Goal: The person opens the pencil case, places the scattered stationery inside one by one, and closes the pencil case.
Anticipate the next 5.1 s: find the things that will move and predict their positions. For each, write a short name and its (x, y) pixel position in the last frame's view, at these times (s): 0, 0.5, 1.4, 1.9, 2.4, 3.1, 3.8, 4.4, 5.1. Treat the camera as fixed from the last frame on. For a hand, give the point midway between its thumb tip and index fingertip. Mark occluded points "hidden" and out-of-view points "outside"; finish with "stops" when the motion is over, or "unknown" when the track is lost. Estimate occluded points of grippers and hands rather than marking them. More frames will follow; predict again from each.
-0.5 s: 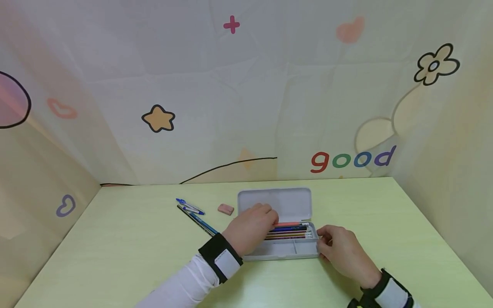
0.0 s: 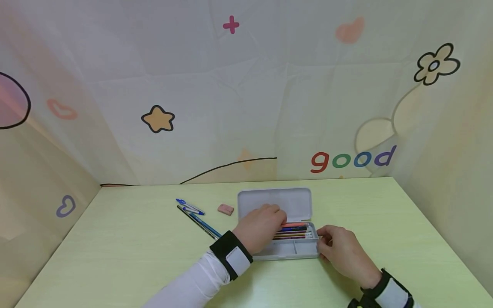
orange pencil: (287, 224) (291, 224) (290, 230) (288, 231) (277, 231) stops
left hand: (281, 221) (285, 221) (285, 222) (284, 224) (281, 221) (268, 220) (237, 212) (211, 217) (209, 222)

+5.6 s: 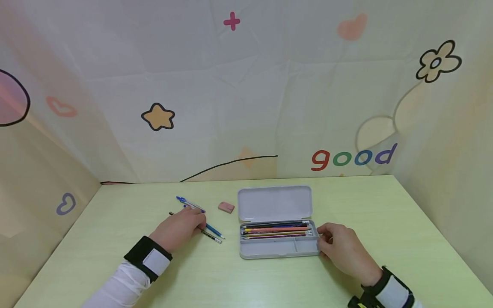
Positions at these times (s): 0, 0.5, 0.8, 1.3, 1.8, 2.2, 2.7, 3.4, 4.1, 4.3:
black patterned pencil: (203, 232) (201, 235) (200, 235) (201, 233) (210, 231) (220, 229) (230, 227) (249, 224) (269, 224) (273, 224)
left hand: (208, 226) (206, 228) (204, 228) (206, 227) (212, 227) (219, 225) (229, 223) (244, 221) (261, 218) (264, 218)

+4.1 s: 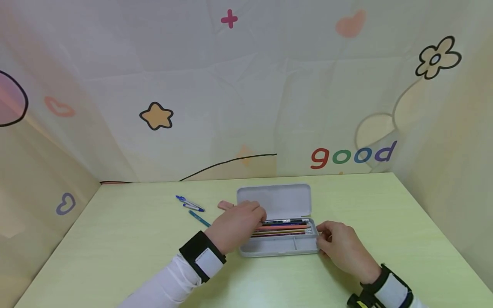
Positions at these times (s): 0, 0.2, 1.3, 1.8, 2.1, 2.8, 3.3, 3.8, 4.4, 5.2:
black patterned pencil: (267, 222) (272, 222) (292, 223) (292, 228) (292, 230) (288, 232) (276, 233) stops
left hand: (260, 217) (264, 216) (286, 219) (286, 222) (286, 222) (286, 222) (280, 219) (267, 215) (240, 211) (214, 215)

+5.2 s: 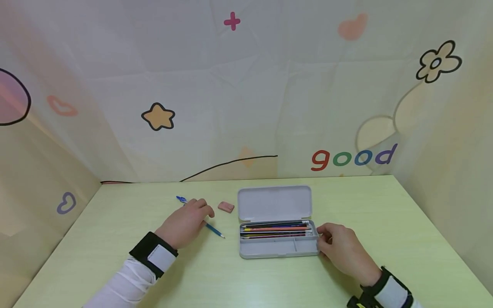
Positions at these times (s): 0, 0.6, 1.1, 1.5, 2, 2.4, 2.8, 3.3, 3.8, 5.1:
light blue pencil: (210, 227) (211, 227) (210, 227) (207, 227) (206, 225) (209, 226) (215, 224) (225, 223) (233, 223) (272, 219)
left hand: (215, 216) (216, 222) (215, 222) (213, 223) (212, 222) (216, 223) (220, 223) (230, 222) (238, 219) (269, 215)

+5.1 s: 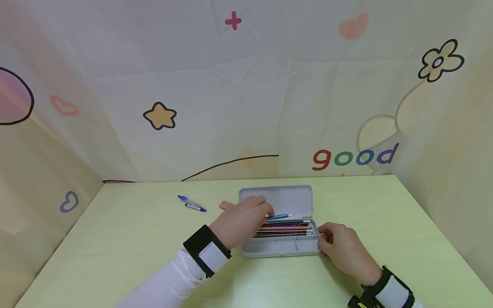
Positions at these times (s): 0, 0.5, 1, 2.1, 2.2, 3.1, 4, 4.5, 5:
light blue pencil: (272, 217) (281, 215) (289, 218) (292, 233) (292, 233) (291, 233) (278, 234) stops
left hand: (270, 215) (280, 213) (286, 216) (289, 229) (289, 229) (289, 228) (283, 224) (271, 218) (250, 210)

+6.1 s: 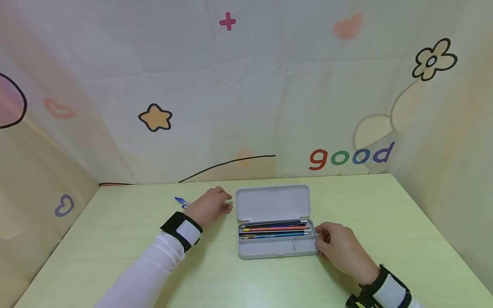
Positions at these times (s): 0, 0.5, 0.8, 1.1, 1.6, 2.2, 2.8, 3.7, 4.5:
pink eraser: (226, 207) (226, 208) (226, 208) (225, 211) (221, 217) (224, 225) (237, 231) (264, 232) (289, 234)
left hand: (236, 201) (233, 205) (233, 206) (233, 207) (226, 212) (230, 222) (241, 229) (267, 229) (291, 231)

